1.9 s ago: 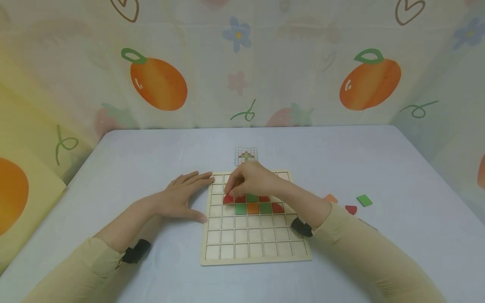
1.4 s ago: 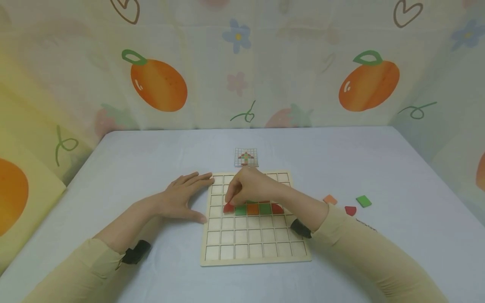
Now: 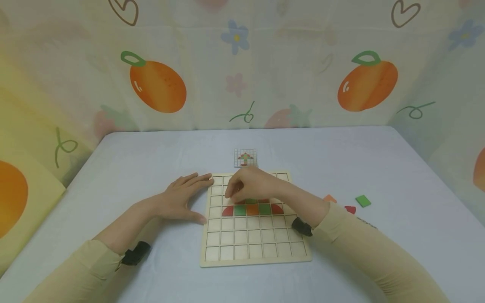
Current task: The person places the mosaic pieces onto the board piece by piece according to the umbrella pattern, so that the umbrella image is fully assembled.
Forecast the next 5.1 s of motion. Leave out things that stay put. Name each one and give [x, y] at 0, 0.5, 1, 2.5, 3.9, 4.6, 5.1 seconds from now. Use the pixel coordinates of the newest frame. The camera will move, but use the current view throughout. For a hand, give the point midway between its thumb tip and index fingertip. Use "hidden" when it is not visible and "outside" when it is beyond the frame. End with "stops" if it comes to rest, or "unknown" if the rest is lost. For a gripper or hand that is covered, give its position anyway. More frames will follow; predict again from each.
green square tile: [363, 201] [363, 201] [363, 201] [363, 201] [330, 174] [286, 184] [263, 203]
right hand: [226, 200] [247, 186] [290, 181] [356, 200] [323, 172] [283, 182] [260, 199]

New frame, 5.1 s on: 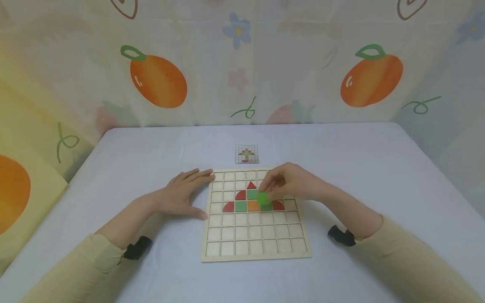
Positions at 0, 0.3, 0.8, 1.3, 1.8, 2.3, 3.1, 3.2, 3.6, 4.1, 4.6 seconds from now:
green square tile: [264, 199] [257, 207] [254, 218] stops
right hand: [260, 195] [255, 204] [251, 213] [250, 212] [253, 202] [273, 182] [318, 185] [322, 186] [324, 194] [325, 198] [327, 193]

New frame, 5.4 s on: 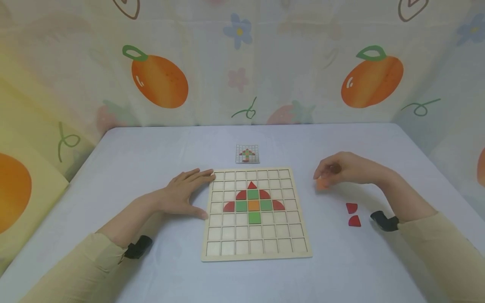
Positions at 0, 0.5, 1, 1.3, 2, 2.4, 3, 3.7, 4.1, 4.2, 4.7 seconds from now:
orange square tile: [322, 183] [301, 186] [278, 195] [264, 206] [257, 231] stops
right hand: [313, 183] [293, 186] [271, 194] [257, 205] [251, 225] [251, 226] [249, 226] [270, 205] [307, 192] [312, 192] [339, 200]

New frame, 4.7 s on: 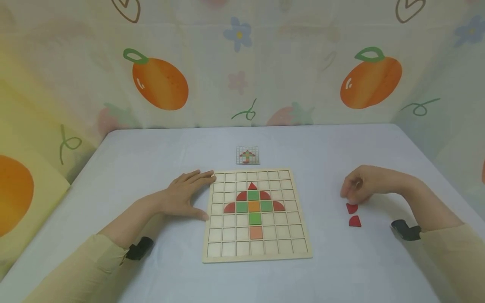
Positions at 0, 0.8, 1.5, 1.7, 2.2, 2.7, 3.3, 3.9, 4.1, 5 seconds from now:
red quarter-circle tile: [352, 208] [351, 208] [348, 206] [345, 204] [335, 199] [313, 197] [283, 214] [260, 236] [258, 243] [255, 246]
right hand: [339, 200] [345, 208] [341, 205] [338, 203] [330, 199] [310, 198] [278, 213] [256, 233] [254, 239] [252, 244]

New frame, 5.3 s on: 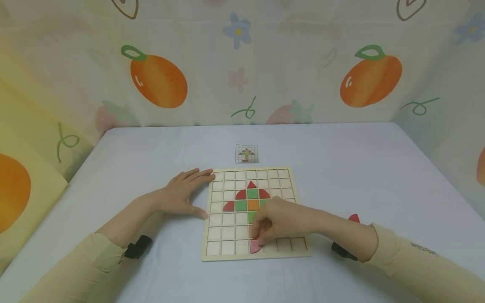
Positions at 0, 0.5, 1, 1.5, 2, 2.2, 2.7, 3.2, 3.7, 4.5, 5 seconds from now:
red quarter-circle tile: [354, 218] [354, 218] [354, 218] [354, 218] [354, 218] [353, 220] [352, 217] [343, 210] [317, 209] [264, 225] [246, 240]
right hand: [252, 242] [257, 232] [298, 207] [336, 209] [349, 219] [347, 220] [346, 219] [336, 213] [311, 213] [258, 226] [238, 235]

